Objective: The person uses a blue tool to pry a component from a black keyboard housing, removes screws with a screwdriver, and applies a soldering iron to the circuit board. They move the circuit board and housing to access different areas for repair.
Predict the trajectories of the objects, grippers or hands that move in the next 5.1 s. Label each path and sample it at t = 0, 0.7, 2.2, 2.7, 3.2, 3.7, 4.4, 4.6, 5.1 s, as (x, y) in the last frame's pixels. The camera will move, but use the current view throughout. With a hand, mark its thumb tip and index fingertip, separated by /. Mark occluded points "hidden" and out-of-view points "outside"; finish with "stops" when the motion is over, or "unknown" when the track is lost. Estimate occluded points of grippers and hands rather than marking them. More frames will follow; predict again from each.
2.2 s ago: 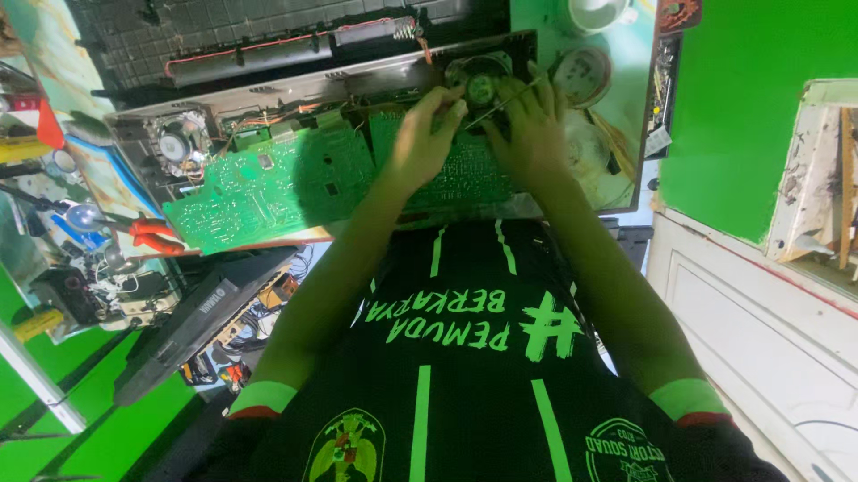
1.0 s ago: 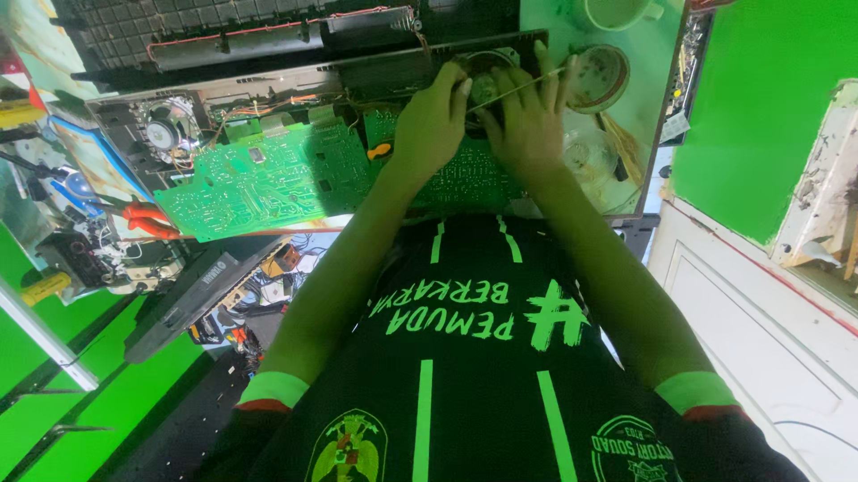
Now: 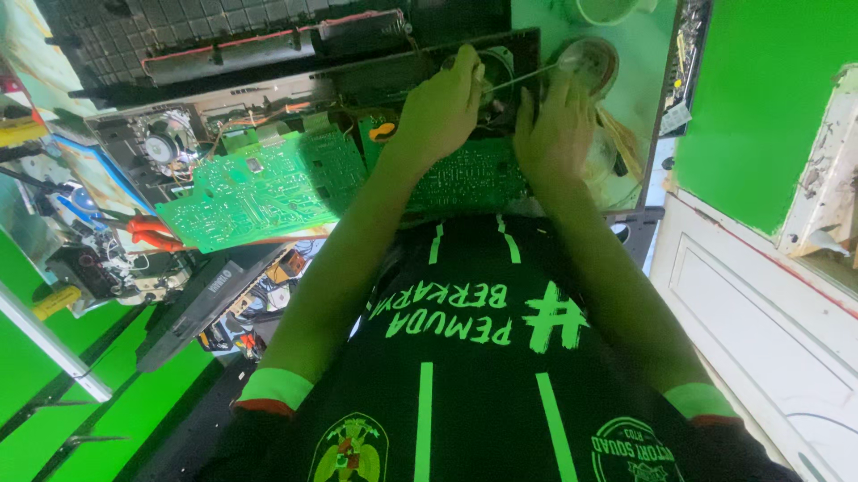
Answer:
orange and black screwdriver: (476, 95) (479, 85) (477, 96) (472, 119) (602, 149) (621, 220) (632, 213) (636, 213) (667, 184)
left hand: (482, 74)/(474, 66) (490, 60)/(481, 59) (483, 73)/(476, 64) (486, 102)/(482, 87) (427, 130)/(435, 120) (420, 144)/(426, 140) (436, 160)/(443, 149) (442, 155)/(448, 145) (429, 134)/(435, 130)
right hand: (527, 90)/(554, 67) (534, 82)/(538, 91) (532, 88)/(539, 90) (503, 114)/(504, 91) (535, 111)/(531, 100) (513, 182)/(513, 166) (512, 182)/(510, 170) (512, 182)/(510, 166) (567, 130)/(571, 116)

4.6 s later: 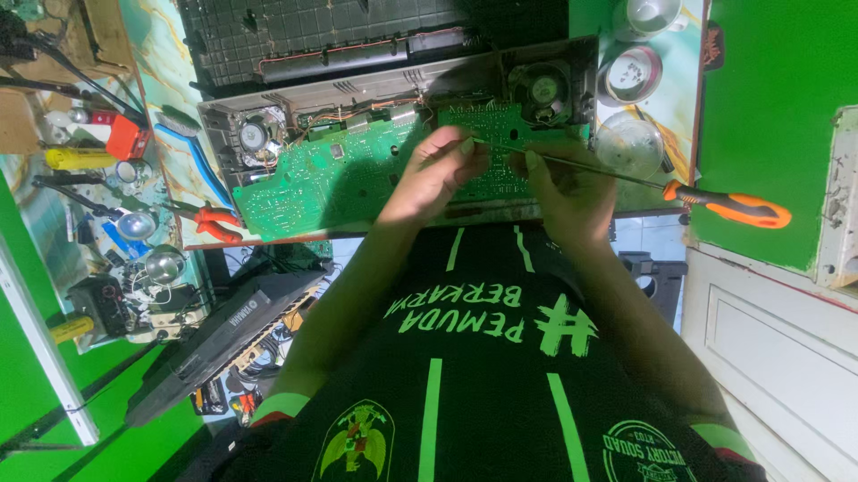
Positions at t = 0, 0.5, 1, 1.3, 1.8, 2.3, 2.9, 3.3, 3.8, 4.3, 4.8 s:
orange and black screwdriver: (643, 183) (671, 176) (606, 146) (599, 147) (603, 196) (605, 203) (613, 190) (612, 178) (623, 178) (632, 144) (611, 126)
left hand: (468, 148)/(474, 140) (458, 134)/(462, 134) (456, 144)/(461, 146) (462, 145)/(466, 151) (449, 133)/(461, 123) (453, 133)/(463, 125) (450, 125)/(460, 118) (450, 126)/(459, 114) (458, 114)/(463, 98) (514, 101)/(514, 70) (524, 100)/(520, 61)
right hand: (532, 160)/(530, 147) (579, 131)/(581, 120) (546, 119)/(549, 110) (543, 119)/(544, 110) (516, 151)/(515, 139) (511, 158)/(510, 142) (518, 150)/(517, 139) (514, 147)/(514, 137) (529, 139)/(530, 129) (568, 99)/(577, 93) (555, 77)/(563, 70)

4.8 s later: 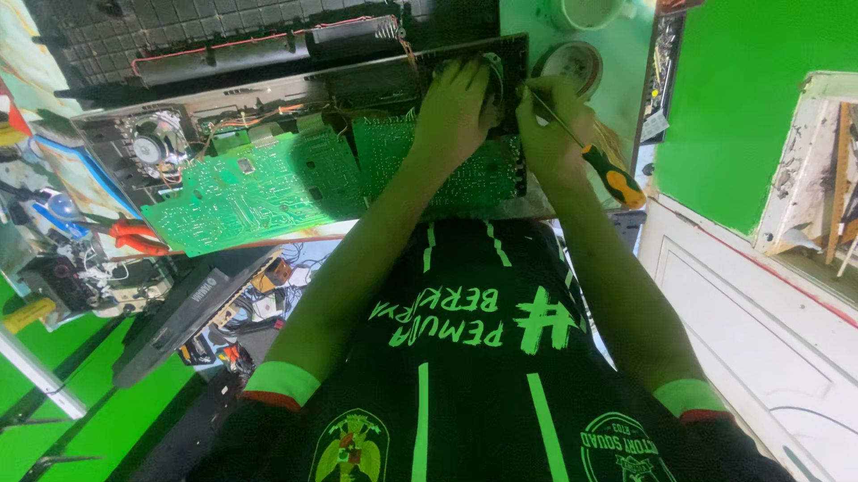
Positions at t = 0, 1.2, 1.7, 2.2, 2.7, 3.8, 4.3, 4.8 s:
orange and black screwdriver: (583, 147) (568, 142) (556, 133) (562, 135) (578, 165) (554, 143) (553, 134) (561, 136)
right hand: (523, 91)/(531, 83) (516, 88)/(523, 77) (512, 81)/(519, 70) (514, 85)/(521, 73) (511, 117)/(518, 109) (514, 88)/(518, 76) stops

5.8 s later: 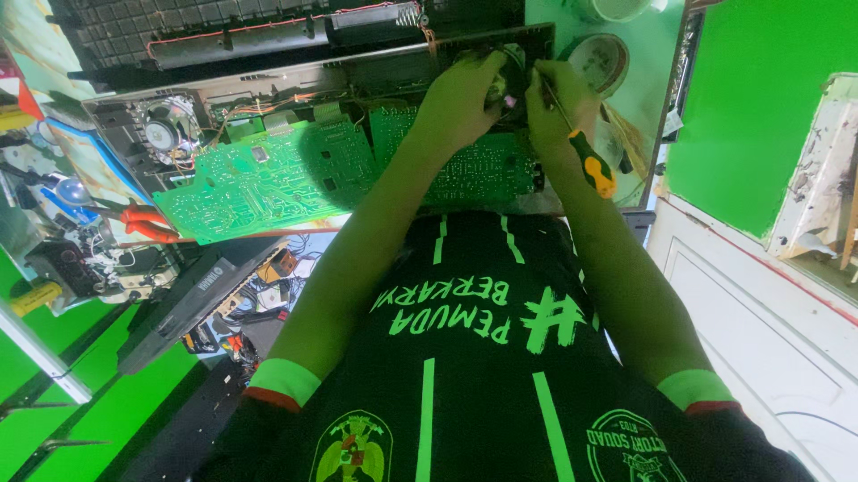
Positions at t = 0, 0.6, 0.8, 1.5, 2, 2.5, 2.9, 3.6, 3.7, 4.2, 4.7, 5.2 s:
orange and black screwdriver: (572, 133) (574, 128) (583, 134) (572, 129) (594, 144) (579, 118) (590, 127) (581, 118) (580, 117) (558, 141) (561, 153) (569, 167)
right hand: (534, 79)/(539, 66) (535, 75)/(540, 65) (538, 73)/(545, 65) (537, 77)/(542, 64) (539, 85)/(546, 78) (535, 72)/(542, 65) (540, 72)/(545, 66) (534, 64)/(536, 58) (535, 67)/(540, 60) (529, 93)/(535, 72) (529, 93)/(535, 77) (527, 104)/(531, 90)

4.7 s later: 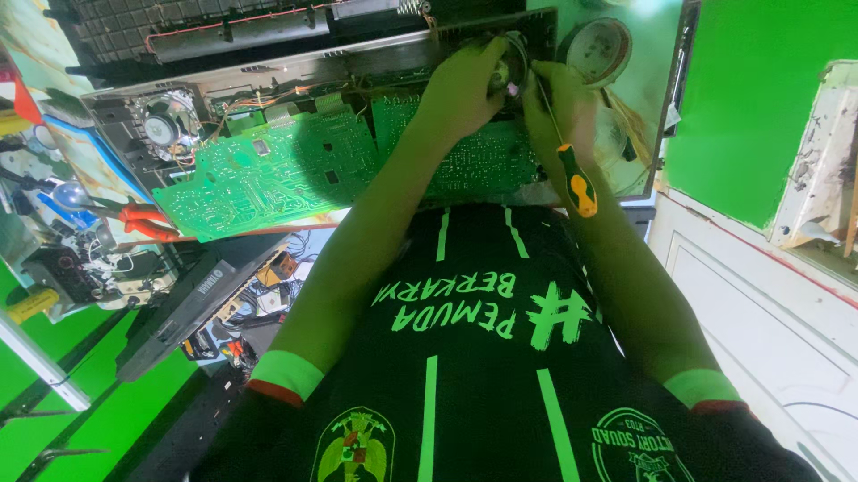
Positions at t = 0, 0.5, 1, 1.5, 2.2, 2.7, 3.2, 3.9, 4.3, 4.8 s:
orange and black screwdriver: (562, 143) (570, 157) (580, 136) (591, 133) (574, 122) (586, 111) (590, 107) (576, 111) (581, 115) (583, 117)
left hand: (502, 93)/(504, 41) (507, 83)/(503, 38) stops
right hand: (529, 84)/(535, 68) (527, 94)/(531, 80) (536, 71)/(543, 64) (539, 70)/(548, 65) (535, 67)/(540, 57) (540, 57)/(544, 51) stops

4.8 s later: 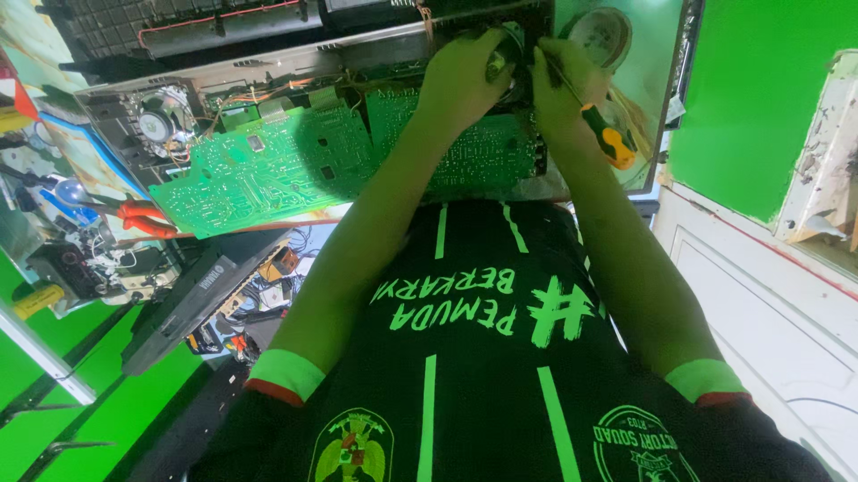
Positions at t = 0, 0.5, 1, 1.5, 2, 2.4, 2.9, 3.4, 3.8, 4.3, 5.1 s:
orange and black screwdriver: (585, 107) (587, 94) (601, 121) (584, 122) (583, 120) (584, 118) (586, 126) (562, 112) (545, 100) (553, 104) (552, 99)
left hand: (510, 72)/(500, 34) (510, 68)/(502, 31) (505, 65)/(494, 24) (479, 45)/(468, 42) (469, 41)/(471, 12) (468, 35)/(471, 7) (467, 30)/(469, 15) (480, 31)/(463, 28) (489, 29)/(477, 21) stops
right hand: (540, 48)/(545, 40) (539, 44)/(541, 34) (544, 57)/(549, 50) (527, 71)/(533, 58) (522, 72)/(524, 55) (524, 68)/(528, 50) (524, 80)/(526, 62) (515, 57)/(517, 45) (509, 49)/(506, 33) stops

